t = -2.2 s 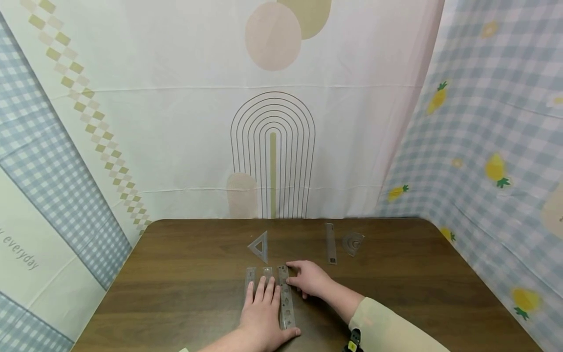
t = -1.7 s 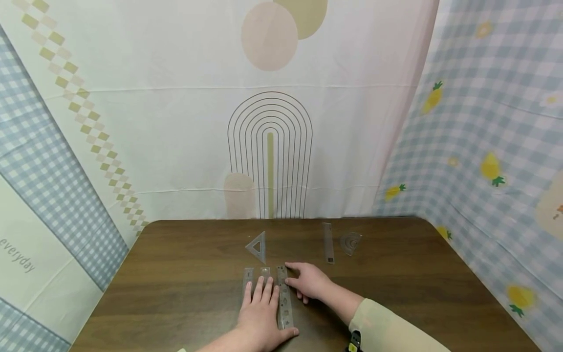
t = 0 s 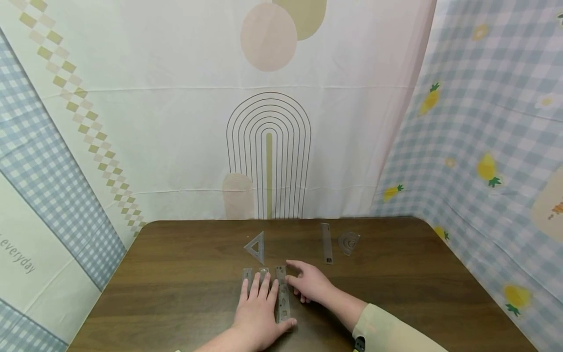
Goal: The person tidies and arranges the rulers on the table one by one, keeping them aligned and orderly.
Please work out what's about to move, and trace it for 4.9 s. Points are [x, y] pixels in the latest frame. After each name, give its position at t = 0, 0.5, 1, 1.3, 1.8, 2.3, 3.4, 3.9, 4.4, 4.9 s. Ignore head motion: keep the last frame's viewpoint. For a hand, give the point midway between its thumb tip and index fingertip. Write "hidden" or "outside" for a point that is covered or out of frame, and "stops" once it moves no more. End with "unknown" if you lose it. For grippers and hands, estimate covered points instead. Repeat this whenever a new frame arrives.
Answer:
right hand: [287, 269] [293, 263] [300, 261] [304, 260] [311, 257] [319, 252] [329, 244] [334, 242] [334, 239] [332, 236]

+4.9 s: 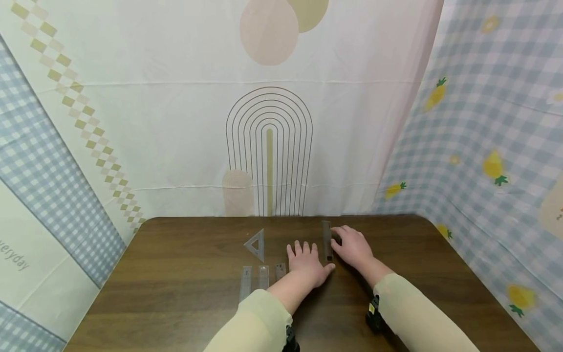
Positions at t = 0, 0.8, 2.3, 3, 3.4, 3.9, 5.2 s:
right hand: [333, 234] [333, 226] [330, 223] [330, 223] [331, 221] [332, 217] [332, 217]

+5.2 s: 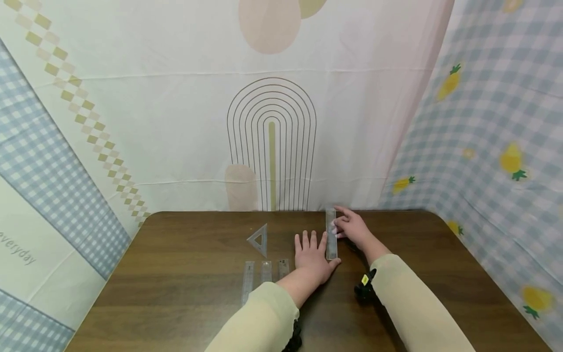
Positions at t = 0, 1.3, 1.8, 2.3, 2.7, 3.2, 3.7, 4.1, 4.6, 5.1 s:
clear straight ruler with dark square mark: [332, 234] [328, 239] [326, 245] [321, 254] [317, 261] [312, 275] [307, 285] [306, 288] stops
right hand: [337, 212] [334, 218] [332, 223] [325, 231] [322, 237] [316, 248] [311, 256] [309, 259] [308, 262] [305, 264]

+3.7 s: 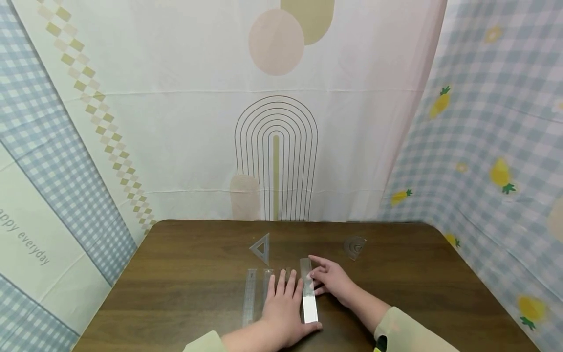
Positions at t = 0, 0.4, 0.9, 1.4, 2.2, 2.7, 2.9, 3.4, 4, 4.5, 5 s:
right hand: [312, 263] [310, 266] [309, 269] [306, 271] [306, 274] [306, 275] [306, 275] [306, 274] [307, 272] [306, 266] [302, 261]

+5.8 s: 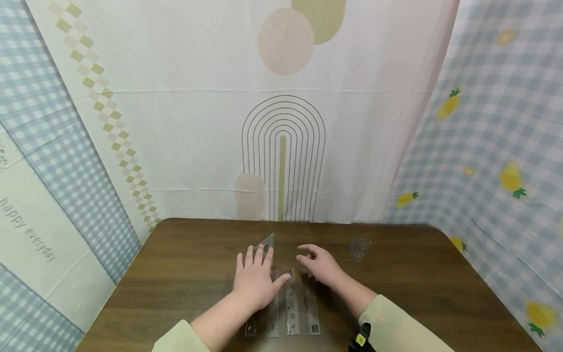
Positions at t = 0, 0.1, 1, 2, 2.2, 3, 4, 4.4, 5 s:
left hand: [282, 261] [280, 259] [264, 250] [264, 251] unknown
right hand: [299, 252] [298, 251] [287, 244] [279, 238] [278, 237] [274, 237] stops

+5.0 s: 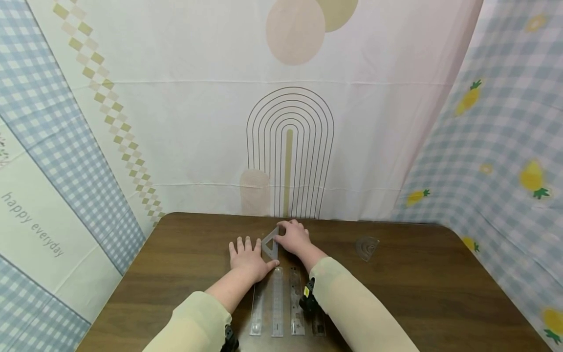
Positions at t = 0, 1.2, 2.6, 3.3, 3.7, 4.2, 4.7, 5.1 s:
clear triangular set square: [271, 243] [270, 242] [282, 242] [293, 246] [297, 248] [306, 253] [314, 261] [321, 268]
left hand: [271, 250] [270, 249] [279, 248] [289, 252] [293, 254] [301, 260] unknown
right hand: [277, 230] [277, 226] [293, 226] [304, 230] [309, 232] [319, 238] [328, 246] [336, 252]

